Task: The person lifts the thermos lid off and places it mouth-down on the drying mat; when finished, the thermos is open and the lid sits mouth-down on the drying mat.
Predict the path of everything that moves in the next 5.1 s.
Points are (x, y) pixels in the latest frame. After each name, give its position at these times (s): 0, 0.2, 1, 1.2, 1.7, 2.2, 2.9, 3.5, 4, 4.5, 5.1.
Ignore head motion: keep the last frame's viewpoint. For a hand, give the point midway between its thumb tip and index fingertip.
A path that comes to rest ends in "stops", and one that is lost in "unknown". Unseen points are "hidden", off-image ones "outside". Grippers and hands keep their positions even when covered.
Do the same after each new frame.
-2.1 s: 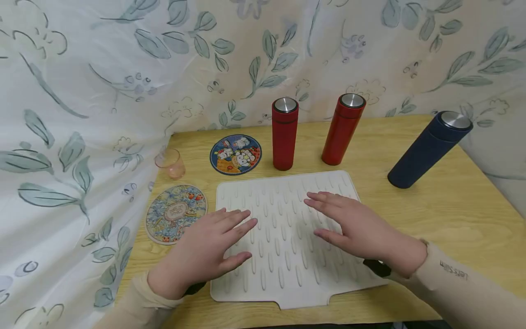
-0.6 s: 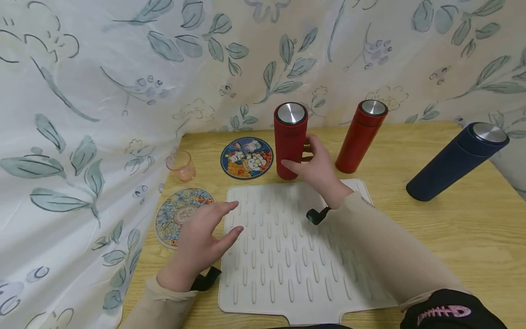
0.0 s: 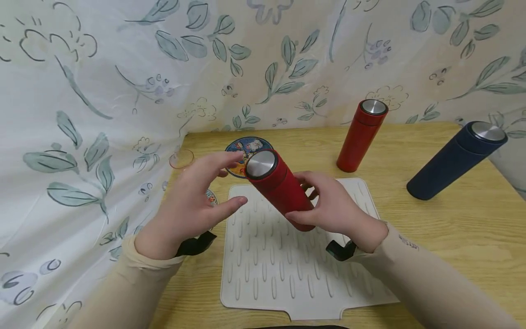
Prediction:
matte red thermos body: (289, 199) (293, 215) (294, 234) (294, 234) (299, 229) (297, 230) (296, 231) (297, 232) (294, 221) (310, 170) (306, 148)
red thermos lid with steel top: (265, 169) (260, 195) (258, 220) (258, 219) (267, 219) (263, 216) (262, 220) (262, 223) (247, 206) (236, 198) (249, 206)
left hand: (245, 179) (256, 193) (262, 220) (263, 217) (263, 223) (264, 224) (266, 220) (262, 229) (250, 200) (239, 193) (257, 204)
right hand: (289, 197) (291, 217) (292, 236) (292, 235) (296, 230) (295, 230) (295, 234) (297, 234) (301, 225) (312, 168) (309, 145)

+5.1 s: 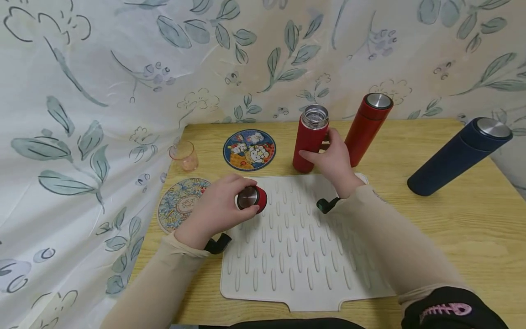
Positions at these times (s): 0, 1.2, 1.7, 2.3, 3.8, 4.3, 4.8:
glossy red thermos body: (362, 136) (362, 136) (362, 136) (362, 136) (318, 208) (317, 225) (310, 225)
glossy red thermos lid with steel top: (377, 105) (377, 105) (377, 105) (377, 105) (307, 183) (290, 220) (279, 217)
left hand: (258, 197) (259, 201) (260, 202) (272, 223) (279, 197) (289, 233) (289, 219)
right hand: (312, 139) (309, 146) (330, 159) (376, 137) (320, 206) (308, 227) (306, 227)

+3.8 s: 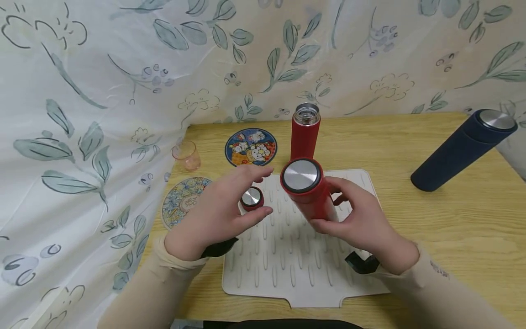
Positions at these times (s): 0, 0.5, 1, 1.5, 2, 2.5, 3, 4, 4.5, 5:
glossy red thermos body: (316, 204) (314, 222) (308, 221) (311, 218) (309, 221) (310, 220) (306, 222) (310, 219) (307, 215) (326, 195)
glossy red thermos lid with steel top: (302, 179) (281, 215) (272, 212) (276, 214) (272, 216) (272, 216) (267, 217) (273, 212) (270, 208) (269, 208)
left hand: (275, 193) (283, 228) (284, 215) (274, 222) (276, 220) (278, 223) (276, 216) (279, 213) (273, 202) (273, 205)
right hand: (317, 202) (306, 223) (304, 224) (307, 220) (305, 222) (306, 222) (303, 224) (309, 222) (312, 219) (332, 202)

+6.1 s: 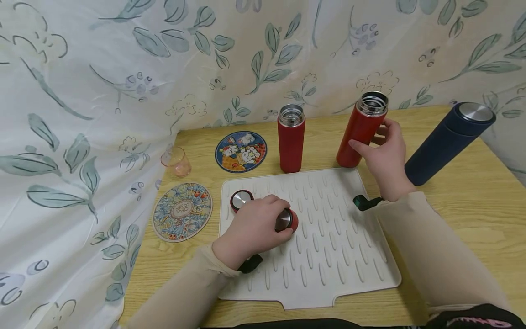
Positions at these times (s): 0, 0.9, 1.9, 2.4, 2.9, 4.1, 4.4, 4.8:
glossy red thermos lid with steel top: (286, 221) (284, 219) (280, 220) (269, 217) stops
navy blue thermos body: (436, 152) (436, 152) (436, 152) (436, 152) (433, 153) (329, 221) (313, 234) (307, 237)
navy thermos lid with steel top: (472, 118) (472, 118) (472, 118) (472, 118) (470, 118) (311, 196) (281, 218) (261, 233)
left hand: (292, 220) (291, 222) (295, 217) (279, 230) (259, 245) (263, 211) (280, 232) (282, 244)
right hand: (368, 126) (370, 126) (374, 134) (431, 147) (448, 147) (334, 216) (310, 231) (303, 238)

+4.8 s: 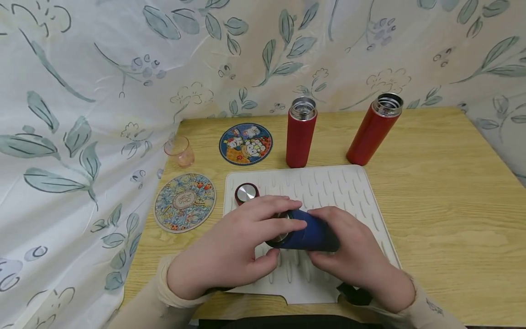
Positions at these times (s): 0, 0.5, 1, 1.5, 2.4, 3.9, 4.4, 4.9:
navy blue thermos body: (318, 234) (313, 235) (315, 230) (315, 228) (318, 224) (311, 218) (369, 190) (430, 179)
navy thermos lid with steel top: (285, 229) (276, 235) (279, 225) (279, 225) (284, 221) (261, 218) (253, 221) (256, 234)
left hand: (293, 240) (287, 243) (292, 226) (287, 233) (285, 231) (263, 212) (256, 218) (260, 236)
right hand: (311, 234) (307, 236) (312, 232) (312, 230) (315, 227) (321, 223) (375, 194) (440, 178)

